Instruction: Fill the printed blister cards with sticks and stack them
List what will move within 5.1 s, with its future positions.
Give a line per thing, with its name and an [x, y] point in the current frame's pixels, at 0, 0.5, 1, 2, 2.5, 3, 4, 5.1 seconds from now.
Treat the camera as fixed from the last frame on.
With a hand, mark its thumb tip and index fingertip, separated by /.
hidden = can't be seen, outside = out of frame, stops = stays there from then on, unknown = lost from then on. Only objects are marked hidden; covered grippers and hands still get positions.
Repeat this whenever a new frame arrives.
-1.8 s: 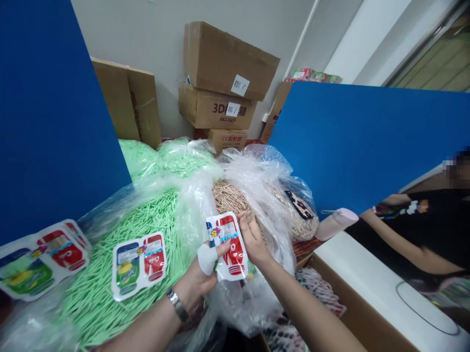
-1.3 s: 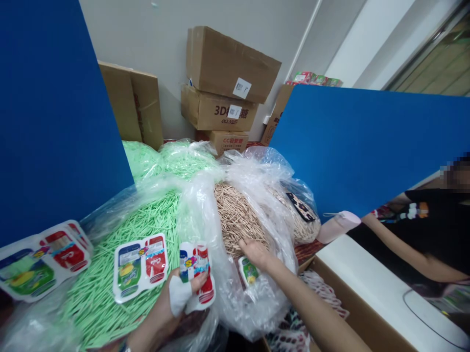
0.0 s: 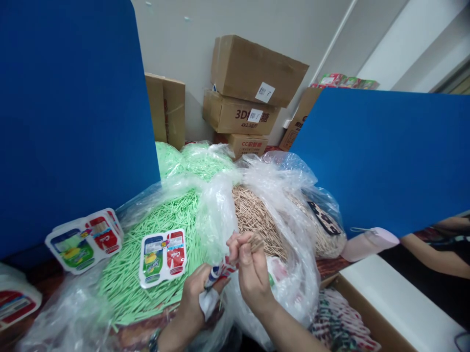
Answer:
printed red and green blister card: [219, 275] [213, 275] [197, 282] [157, 265] [169, 270] [167, 271] [161, 268] [189, 281]
left hand: [226, 279]/[225, 284] [218, 280]/[220, 274] [199, 278]/[196, 273] [152, 279]/[134, 294] [163, 286]/[145, 300] [165, 287]/[148, 302] [160, 279]/[145, 295] [186, 297]/[178, 309]
right hand: [244, 247]/[236, 247] [232, 264]/[225, 238] [197, 263]/[203, 263] [207, 290]/[205, 289] [229, 282]/[228, 282] [213, 284]/[210, 280] [206, 263]/[209, 271] [210, 239]/[207, 236]

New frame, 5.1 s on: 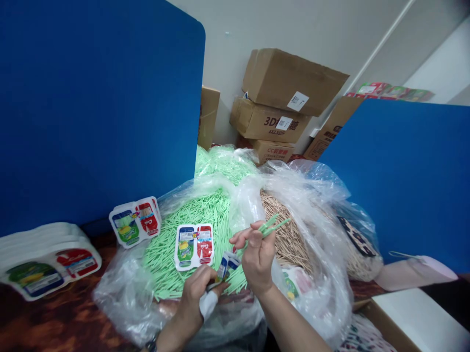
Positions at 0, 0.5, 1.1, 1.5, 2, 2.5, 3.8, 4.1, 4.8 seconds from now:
printed red and green blister card: [225, 269] [223, 264] [221, 265] [221, 264] [205, 255] [215, 289] [208, 276] [214, 274] [207, 268]
bunch of green sticks: [264, 232] [247, 243] [250, 243] [231, 248] hidden hidden hidden hidden hidden
left hand: [223, 282]/[216, 290] [221, 278]/[220, 285] [218, 278]/[222, 283] [219, 274]/[220, 276] [198, 273]/[199, 272] [198, 302]/[202, 288] [204, 287]/[208, 284] [203, 284]/[207, 277] [202, 270]/[200, 258]
right hand: [255, 232]/[251, 230] [241, 247]/[233, 246] [249, 238]/[231, 240] [236, 253]/[235, 235] [233, 265]/[229, 265] unknown

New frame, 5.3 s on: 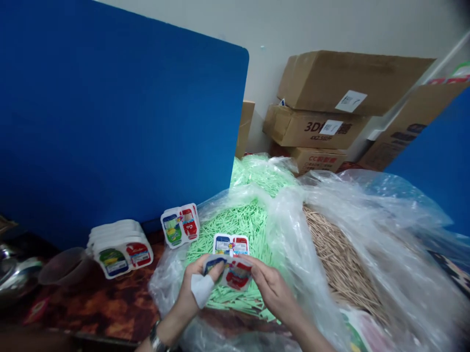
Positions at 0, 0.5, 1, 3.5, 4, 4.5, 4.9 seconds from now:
printed red and green blister card: [228, 271] [182, 226] [181, 224] [174, 226] stops
printed red and green blister card: [231, 246] [231, 258] [236, 252] hidden hidden hidden [326, 289]
bunch of brown sticks: hidden hidden hidden hidden hidden [365, 280] [419, 268]
left hand: [222, 262]/[223, 263] [180, 220]/[176, 220] [179, 216]/[167, 206] unknown
right hand: [252, 267]/[239, 258] [239, 245]/[243, 234] [247, 231]/[246, 233] [341, 292]/[337, 293] [343, 286]/[341, 290] [366, 267]/[354, 266] [412, 267]/[399, 259]

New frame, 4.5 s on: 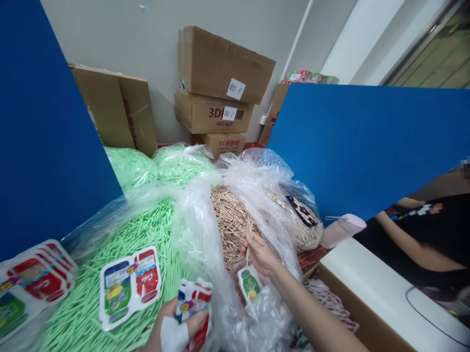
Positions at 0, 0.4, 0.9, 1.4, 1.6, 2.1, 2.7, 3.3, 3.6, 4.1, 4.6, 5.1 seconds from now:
printed red and green blister card: hidden [208, 283] [205, 280] [203, 281] [202, 279] [192, 278] [164, 296] [139, 280] [150, 289] [151, 291] [140, 295] [138, 284]
bunch of brown sticks: [248, 244] [254, 235] [238, 247] [234, 252] [221, 255] hidden hidden hidden hidden hidden hidden hidden
right hand: [247, 234]/[244, 235] [250, 236]/[244, 232] [229, 255]/[222, 253] [228, 255]/[220, 253] [217, 261]/[208, 255] [206, 276]/[198, 245] [157, 288]/[172, 290] [183, 303]/[179, 302] [204, 309]/[205, 311] [187, 315]/[189, 314] [193, 299]/[192, 301] [183, 280]/[181, 284]

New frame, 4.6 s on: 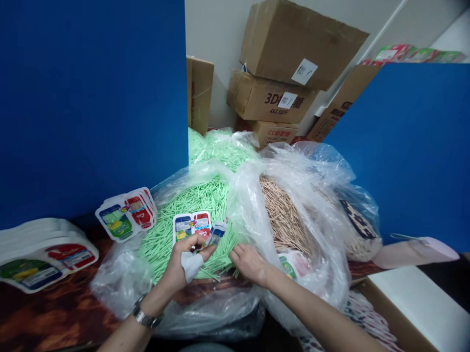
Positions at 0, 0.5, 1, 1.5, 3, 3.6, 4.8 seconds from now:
printed red and green blister card: [211, 239] [207, 231] [209, 236] [199, 235] [215, 251] [220, 243] [142, 227]
bunch of green sticks: hidden [244, 245] [255, 226] hidden hidden hidden hidden
left hand: [214, 246]/[204, 254] [208, 243]/[202, 250] [208, 250]/[205, 255] [199, 250]/[194, 255] [217, 260]/[218, 260] [205, 250]/[214, 239] [140, 222]/[141, 222]
right hand: [236, 259]/[235, 261] [244, 239]/[237, 242] [248, 228]/[242, 231] [238, 266]/[236, 267] unknown

